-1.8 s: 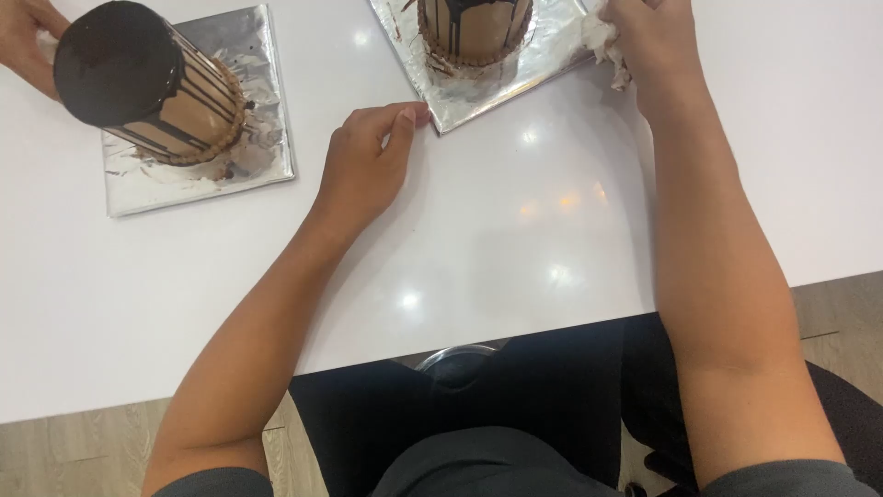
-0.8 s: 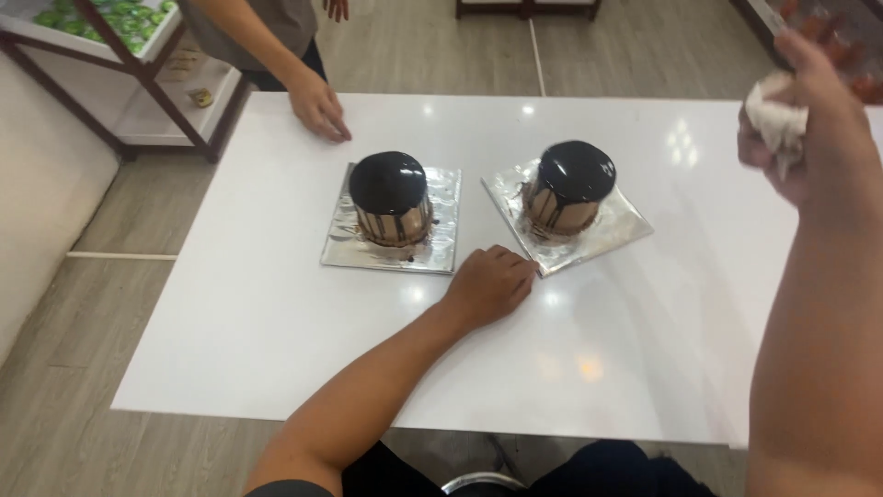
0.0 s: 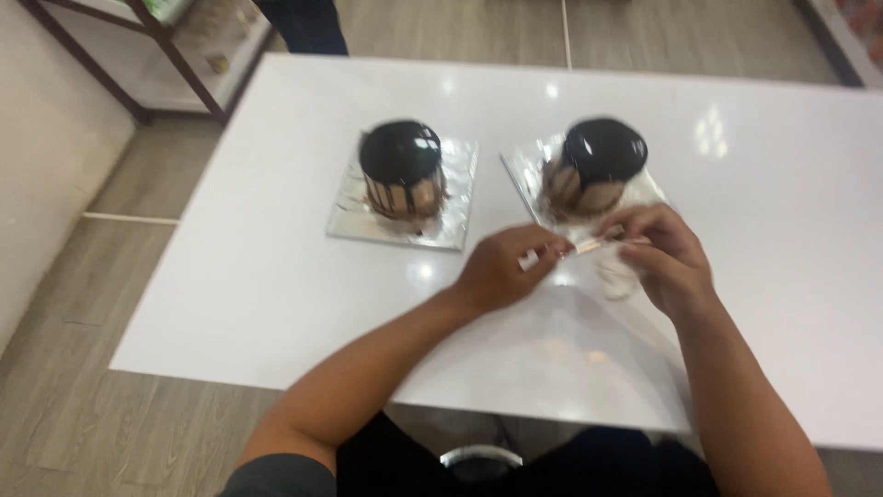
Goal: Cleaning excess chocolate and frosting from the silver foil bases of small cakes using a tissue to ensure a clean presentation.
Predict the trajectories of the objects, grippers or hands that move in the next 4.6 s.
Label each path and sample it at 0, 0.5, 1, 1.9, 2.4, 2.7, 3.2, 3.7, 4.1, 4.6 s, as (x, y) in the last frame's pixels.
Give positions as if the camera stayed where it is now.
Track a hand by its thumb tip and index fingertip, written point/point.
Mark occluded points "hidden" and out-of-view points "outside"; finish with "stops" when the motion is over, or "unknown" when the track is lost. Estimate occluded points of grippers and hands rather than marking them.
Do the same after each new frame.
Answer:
white crumpled tissue: (614, 269) (599, 274) (558, 262) (579, 275) (573, 252) (581, 279) (570, 273) (590, 263) (659, 233) (653, 223)
chocolate drip cake on foil board: (590, 177) (590, 177) (590, 177) (590, 177) (590, 177) (590, 177) (590, 177) (590, 177) (590, 177) (579, 208)
left hand: (561, 247)/(564, 244) (581, 264)/(578, 253) (561, 235)/(553, 230) (572, 261)/(575, 248) (562, 245)/(550, 212) (573, 257)/(570, 231) (563, 260)/(582, 246) (574, 266)/(584, 248) (561, 280)/(571, 257) (557, 284)/(564, 255)
right hand: (622, 249)/(630, 241) (598, 246)/(613, 232) (574, 280)/(567, 256) (586, 258)/(580, 247) (600, 276)/(608, 201) (592, 283)/(598, 268) (588, 278)/(589, 270) (585, 262)/(601, 245) (657, 219)/(661, 216) (646, 228)/(633, 231)

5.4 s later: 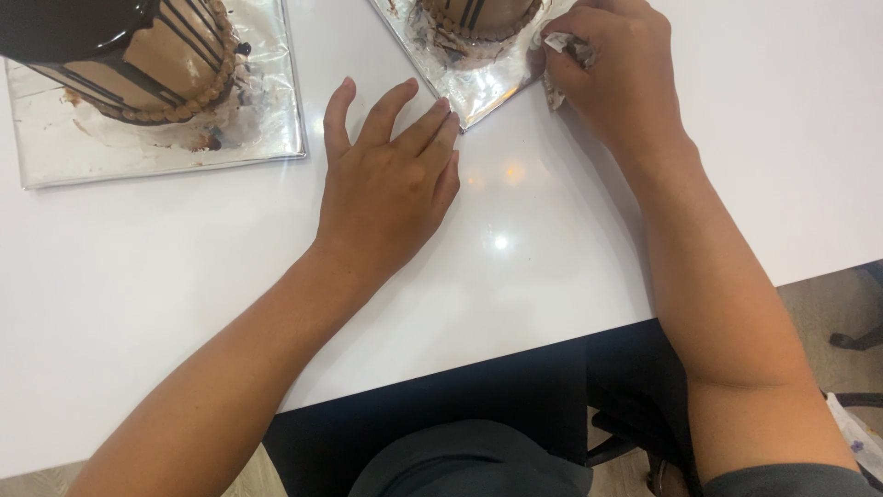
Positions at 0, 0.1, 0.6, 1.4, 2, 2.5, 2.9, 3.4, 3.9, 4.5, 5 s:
white crumpled tissue: (566, 59) (565, 60) (557, 59) (544, 72) (537, 77) (525, 82) (518, 77) (518, 85) (516, 86) (511, 101) (607, 31)
chocolate drip cake on foil board: (476, 19) (475, 20) (466, 18) (457, 21) (447, 14) (445, 17) (428, 22) (433, 17) (439, 9) (435, 9) outside
left hand: (450, 151)/(452, 120) (450, 147)/(453, 118) (470, 160)/(476, 131) (489, 164)/(494, 134) (500, 164)/(509, 130) (498, 158)/(509, 122) (506, 157)/(512, 121) (375, 107)/(351, 96) (377, 122)/(365, 115) (417, 159)/(386, 137) (411, 161)/(393, 100)
right hand: (568, 58)/(543, 52) (565, 57)/(543, 49) (557, 58)/(535, 47) (543, 60)/(525, 51) (541, 73)/(517, 56) (522, 80)/(508, 69) (507, 78)/(497, 65) (502, 83)/(494, 65) (501, 86)/(498, 66) (508, 94)/(494, 79) (588, 12)/(589, 7)

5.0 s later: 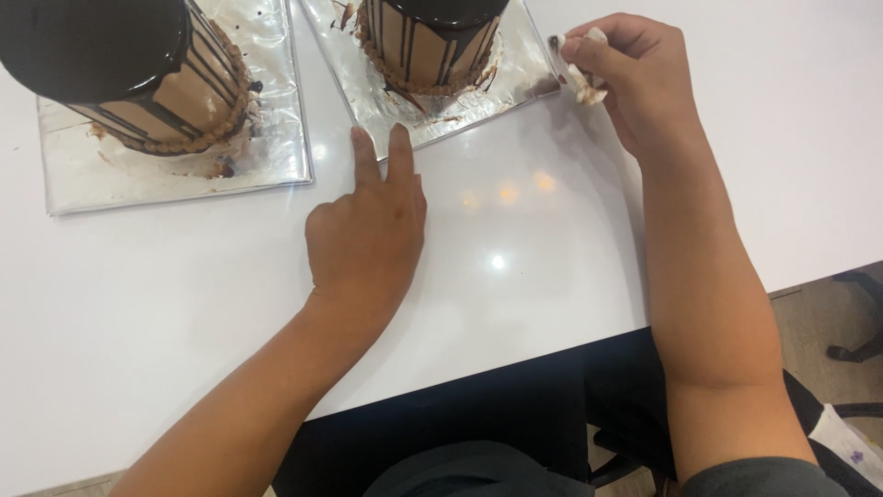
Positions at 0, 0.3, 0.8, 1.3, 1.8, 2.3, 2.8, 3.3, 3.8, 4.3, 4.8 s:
white crumpled tissue: (582, 66) (586, 60) (569, 55) (546, 57) (552, 65) (550, 52) (536, 48) (536, 59) (532, 72) (532, 81) (529, 95)
chocolate drip cake on foil board: (429, 44) (436, 36) (435, 39) (438, 41) (436, 42) (437, 42) (433, 56) (436, 59) stops
left hand: (408, 185)/(390, 130) (382, 158)/(353, 99) (374, 147)/(348, 89) (361, 137)/(337, 77) (364, 143)/(337, 80) (368, 145)/(330, 68) (363, 144)/(325, 69) (372, 148)/(322, 73) (381, 154)/(331, 76) (391, 153)/(343, 83) (397, 161)/(359, 93)
right hand: (564, 50)/(565, 46) (576, 33)/(586, 40) (542, 68)/(567, 37) (561, 36)/(546, 33) (552, 54)/(538, 51) (546, 47)/(528, 44) (538, 41)/(539, 56) (538, 68)/(531, 78) (533, 81)/(515, 96) (533, 85)/(511, 79) (527, 96)/(507, 91)

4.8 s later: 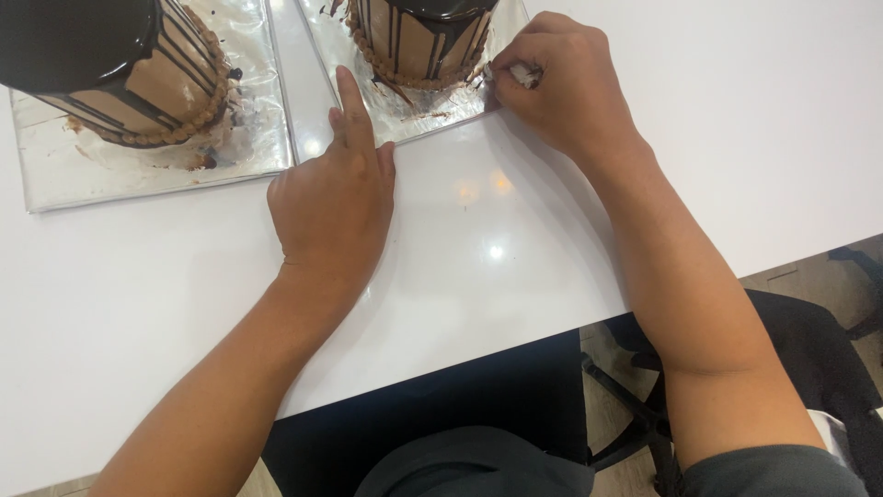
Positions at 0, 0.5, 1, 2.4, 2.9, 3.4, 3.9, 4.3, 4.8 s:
white crumpled tissue: (516, 75) (513, 87) (513, 105) (510, 136) (513, 136) (477, 154) (478, 168) (452, 171) (475, 194)
chocolate drip cake on foil board: (421, 41) (421, 45) (421, 57) (427, 49) (439, 36) stops
left hand: (383, 147)/(339, 76) (367, 176)/(353, 93) (383, 197)/(378, 114) (396, 200)/(383, 119) (469, 201)/(474, 178) (457, 180)/(439, 189) (448, 177)/(452, 157) (465, 184)/(447, 147) (458, 198)/(474, 162)
right hand: (513, 76)/(493, 71) (505, 89)/(488, 86) (509, 109)/(491, 103) (468, 148)/(471, 141) (527, 123)/(516, 88) (483, 175)/(483, 93) (492, 173)/(494, 139) (478, 190)/(467, 182) (477, 211)/(459, 130)

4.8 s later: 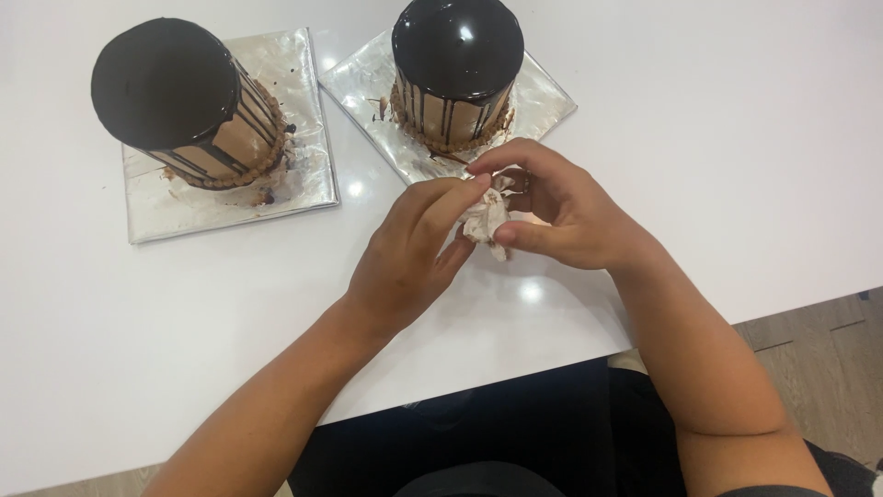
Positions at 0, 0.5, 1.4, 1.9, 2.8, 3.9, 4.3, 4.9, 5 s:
white crumpled tissue: (487, 218) (521, 252) (582, 106) (543, 97) (565, 114) hidden hidden (565, 135) (559, 119)
chocolate drip cake on foil board: (453, 90) (453, 90) (453, 90) (452, 101) (455, 103) (467, 117) (469, 118) stops
left hand: (475, 224)/(484, 190) (500, 250)/(497, 250) (433, 202)/(433, 210) (426, 203)/(418, 213) (450, 208)/(372, 125) (409, 186)/(382, 127) (414, 183)/(389, 129) (434, 189)/(394, 142) (435, 190)/(394, 142)
right hand: (489, 233)/(472, 165) (507, 248)/(492, 244) (563, 106)/(563, 87) (569, 99)/(541, 95) (566, 125)/(549, 122) (549, 143)/(556, 152) (558, 118)/(576, 125) (555, 118)/(589, 118) (556, 129)/(561, 148)

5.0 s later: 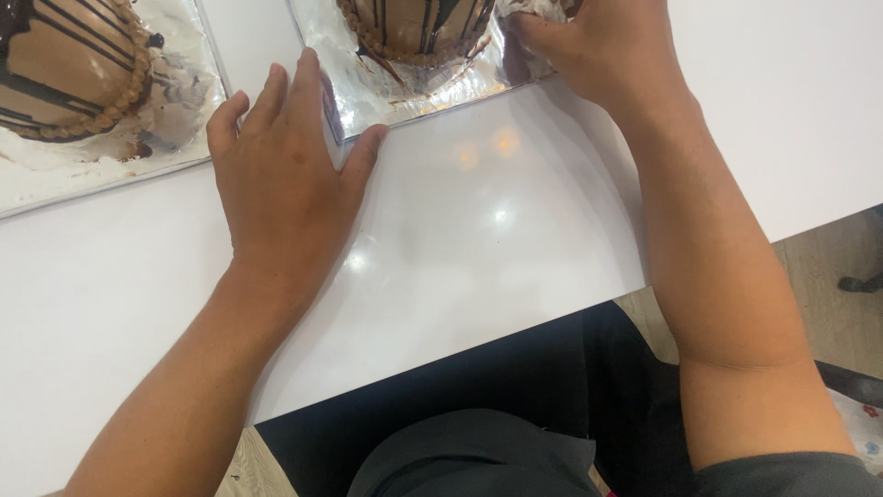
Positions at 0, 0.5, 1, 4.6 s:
white crumpled tissue: (535, 17) (536, 18) (539, 23) (561, 16)
chocolate drip cake on foil board: (417, 28) (414, 36) (419, 45) (415, 49)
left hand: (376, 128)/(310, 60) (379, 148)/(328, 77) (396, 171)/(363, 98) (410, 170)/(394, 110)
right hand: (531, 31)/(539, 59) (528, 29)/(556, 16) (523, 34)/(525, 11) outside/(590, 10)

